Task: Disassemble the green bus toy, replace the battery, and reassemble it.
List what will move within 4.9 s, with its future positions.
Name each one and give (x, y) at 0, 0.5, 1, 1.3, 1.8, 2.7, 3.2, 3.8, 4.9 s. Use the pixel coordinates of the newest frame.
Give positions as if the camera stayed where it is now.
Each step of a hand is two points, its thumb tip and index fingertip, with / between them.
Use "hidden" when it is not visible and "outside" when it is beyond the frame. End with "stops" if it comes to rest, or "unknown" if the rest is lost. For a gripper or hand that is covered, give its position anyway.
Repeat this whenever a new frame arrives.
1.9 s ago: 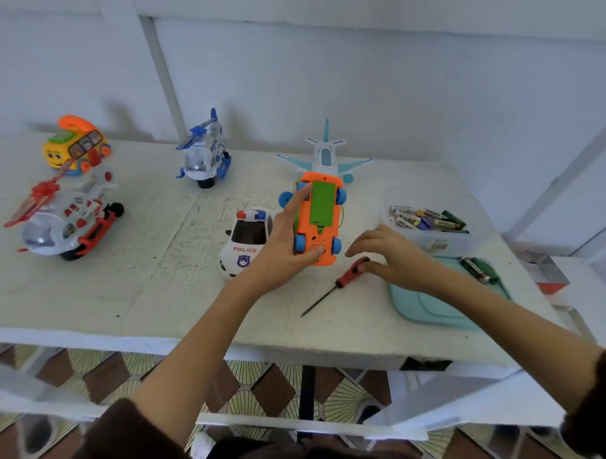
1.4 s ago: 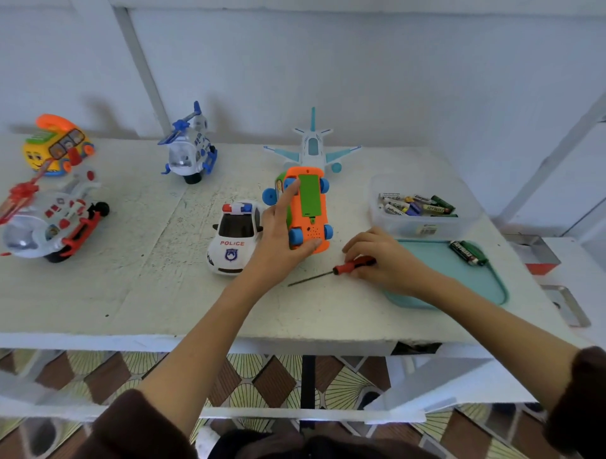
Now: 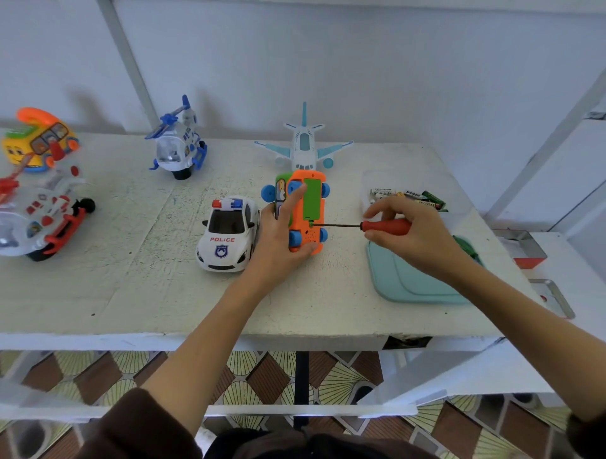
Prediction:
red-handled screwdriver: (364, 225) (362, 222) (362, 215) (366, 220) (363, 221) (362, 213) (361, 219) (360, 216) (361, 224)
right hand: (365, 227)/(366, 220) (364, 213)/(368, 215) (377, 203)/(372, 194) (377, 201)/(375, 208) (366, 224)/(372, 221) (370, 214)/(367, 191) (362, 216)/(364, 202) (369, 213)/(365, 197) (361, 229)/(356, 218)

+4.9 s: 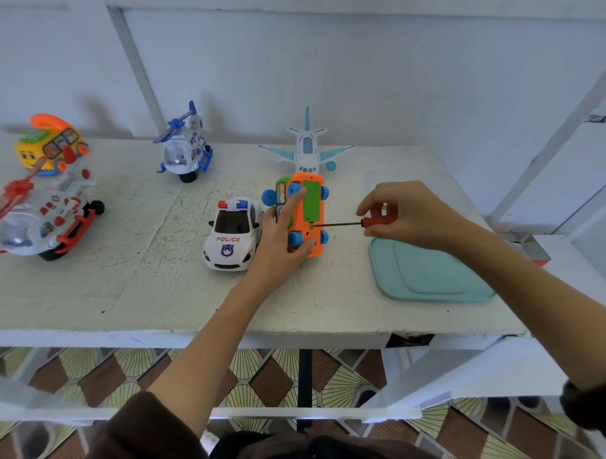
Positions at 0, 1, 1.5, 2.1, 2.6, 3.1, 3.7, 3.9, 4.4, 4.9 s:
red-handled screwdriver: (364, 222) (352, 244) (339, 240) (337, 240) (337, 240) (332, 237) (337, 238) (340, 237) (348, 236) (361, 227)
green battery cover: (312, 201) (302, 198) (295, 197) (295, 196) (294, 196) (292, 195) (297, 194) (300, 193) (303, 193) (311, 189)
left hand: (311, 235)/(303, 192) (316, 231)/(290, 190) (309, 228)/(283, 190) (310, 227)/(279, 188) (309, 226)/(278, 189) (307, 222)/(276, 185) (312, 223)/(280, 185) (314, 222)/(282, 186) (317, 221)/(288, 183) (321, 222)/(298, 180)
right hand: (363, 228)/(358, 217) (354, 251)/(349, 243) (346, 251)/(343, 248) (345, 250)/(342, 248) (343, 249)/(339, 249) (340, 250)/(335, 250) (342, 243)/(339, 241) (344, 247)/(342, 245) (352, 244)/(351, 240) (360, 234)/(357, 228)

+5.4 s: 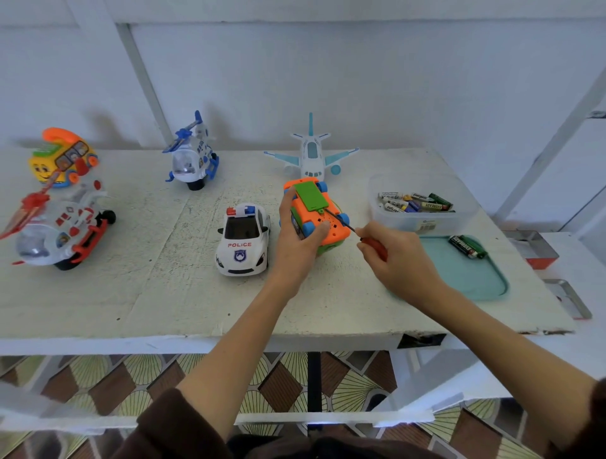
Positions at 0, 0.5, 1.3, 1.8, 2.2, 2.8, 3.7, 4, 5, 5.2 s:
red-handled screwdriver: (358, 234) (363, 235) (370, 235) (373, 240) (384, 236) (388, 229) (390, 228) (383, 227) (362, 224) (381, 219)
green battery cover: (311, 196) (312, 200) (317, 197) (325, 196) (334, 205) (334, 204) (325, 188) (326, 191) (331, 204) (347, 199)
left hand: (326, 223)/(294, 187) (327, 229)/(297, 191) (329, 231)/(303, 189) (335, 230)/(312, 185) (330, 241)/(327, 197) (333, 238)/(329, 195) (335, 226)/(316, 179) (334, 225)/(313, 181) (335, 226)/(309, 184) (327, 220)/(304, 176)
right hand: (360, 241)/(357, 235) (366, 241)/(363, 237) (371, 239)/(368, 236) (372, 247)/(369, 244) (387, 247)/(379, 227) (395, 213)/(396, 208) (390, 235)/(383, 224) (384, 231)/(379, 224) (358, 221)/(339, 205) (377, 216)/(359, 202)

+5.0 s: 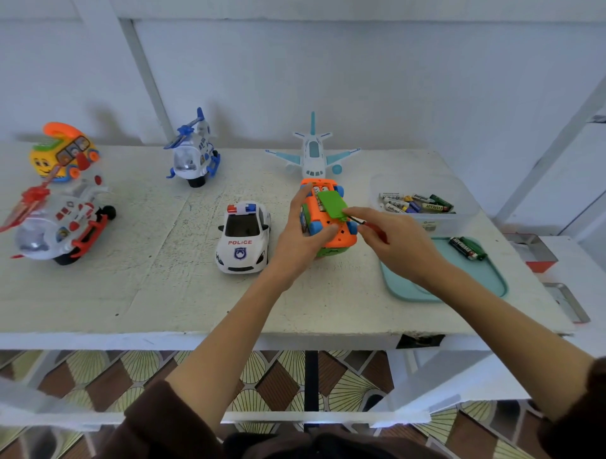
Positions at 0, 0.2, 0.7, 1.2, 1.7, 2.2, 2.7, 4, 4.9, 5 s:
green and orange toy bus: (327, 216) (319, 205) (325, 178) (333, 183) (369, 176) (385, 156) (404, 145) (405, 130) (407, 152) (410, 152)
red-handled screwdriver: (364, 223) (382, 218) (364, 261) (403, 261) (439, 166) (453, 149) (474, 141) (435, 156) (462, 146) (465, 148)
green battery cover: (332, 203) (349, 198) (336, 252) (333, 256) stops
white battery: hidden (321, 189) (333, 165) (343, 171) (383, 165) (400, 150) (419, 145) hidden hidden hidden
white battery: (317, 196) (314, 190) (326, 165) (335, 170) (374, 163) (392, 149) (412, 143) (411, 118) (413, 153) (416, 153)
left hand: (336, 225)/(311, 183) (328, 219)/(306, 175) (337, 200)/(319, 152) (337, 206)/(330, 156) (370, 204)/(372, 148) (377, 184)/(395, 131) (393, 169)/(419, 127) (410, 153)/(412, 102) (397, 176)/(422, 134) (400, 176)/(426, 134)
right hand: (359, 221)/(341, 204) (378, 216)/(360, 202) (362, 255)/(344, 246) (400, 261)/(402, 261) (436, 170)/(440, 170) (456, 146)/(456, 153) (484, 137)/(495, 157) (439, 156)/(437, 170) (471, 141)/(472, 161) (473, 143)/(476, 162)

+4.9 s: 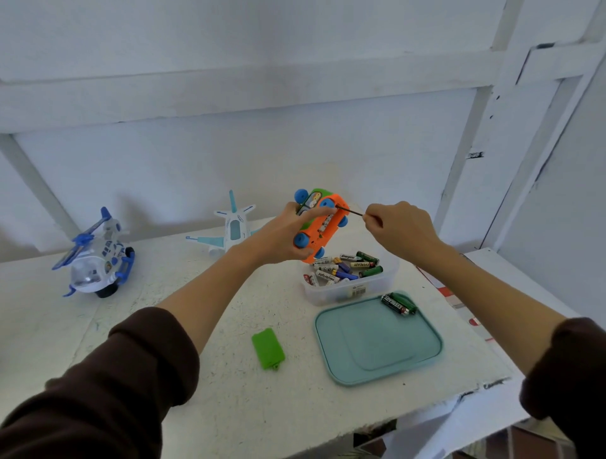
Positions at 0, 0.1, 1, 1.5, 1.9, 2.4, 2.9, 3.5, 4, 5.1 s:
green and orange toy bus: (320, 223) (323, 223) (302, 212) (230, 240) (228, 264) (291, 263) (296, 268) (302, 274) (296, 278) (305, 268)
red-handled screwdriver: (364, 216) (367, 217) (369, 249) (273, 379) (273, 395) stops
black battery: (395, 305) (395, 305) (395, 305) (395, 305) (395, 305) (399, 307) (393, 308) (333, 246) (327, 252) (312, 246)
left hand: (317, 247)/(329, 205) (319, 247)/(332, 204) (303, 236)/(307, 190) (237, 268)/(218, 213) (237, 292)/(216, 239) (296, 291)/(279, 238) (307, 293)/(281, 241) (313, 299)/(286, 248) (306, 303)/(282, 252) (314, 290)/(290, 242)
right hand: (371, 208)/(378, 224) (373, 209)/(381, 225) (378, 250)/(369, 249) (288, 379)/(279, 369) (281, 390)/(280, 382) (402, 320)/(385, 306) (389, 316)/(386, 301) (328, 240)/(335, 230) (308, 253)/(298, 226) (308, 243)/(316, 239)

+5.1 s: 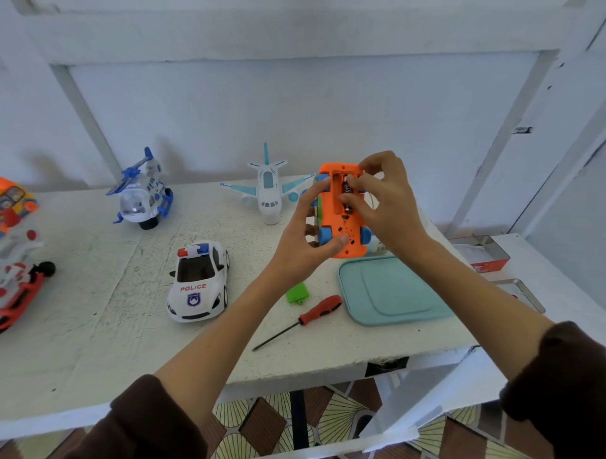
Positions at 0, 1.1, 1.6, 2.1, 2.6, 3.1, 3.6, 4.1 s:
green and orange toy bus: (340, 210) (353, 218) (352, 219) (346, 220) (347, 219) (352, 221) (345, 224) (251, 222)
black battery: (347, 194) (362, 203) (360, 207) (354, 212) (356, 194) (360, 202) (355, 207) (249, 206)
green battery: hidden (417, 254) (375, 193) (353, 202) (345, 203) (349, 205) (346, 207) (234, 210)
left hand: (345, 233)/(329, 182) (357, 242)/(344, 195) (359, 241)/(339, 189) (354, 243)/(336, 191) (355, 242)/(335, 187) (359, 244)/(341, 189) (351, 251)/(339, 192) (267, 249)/(232, 200)
right hand: (345, 187)/(352, 186) (422, 260)/(404, 241) (369, 193)/(385, 179) (358, 204)/(353, 190) (352, 214)/(350, 201) (352, 218)/(351, 194) (347, 223)/(354, 207) (307, 271)/(299, 263)

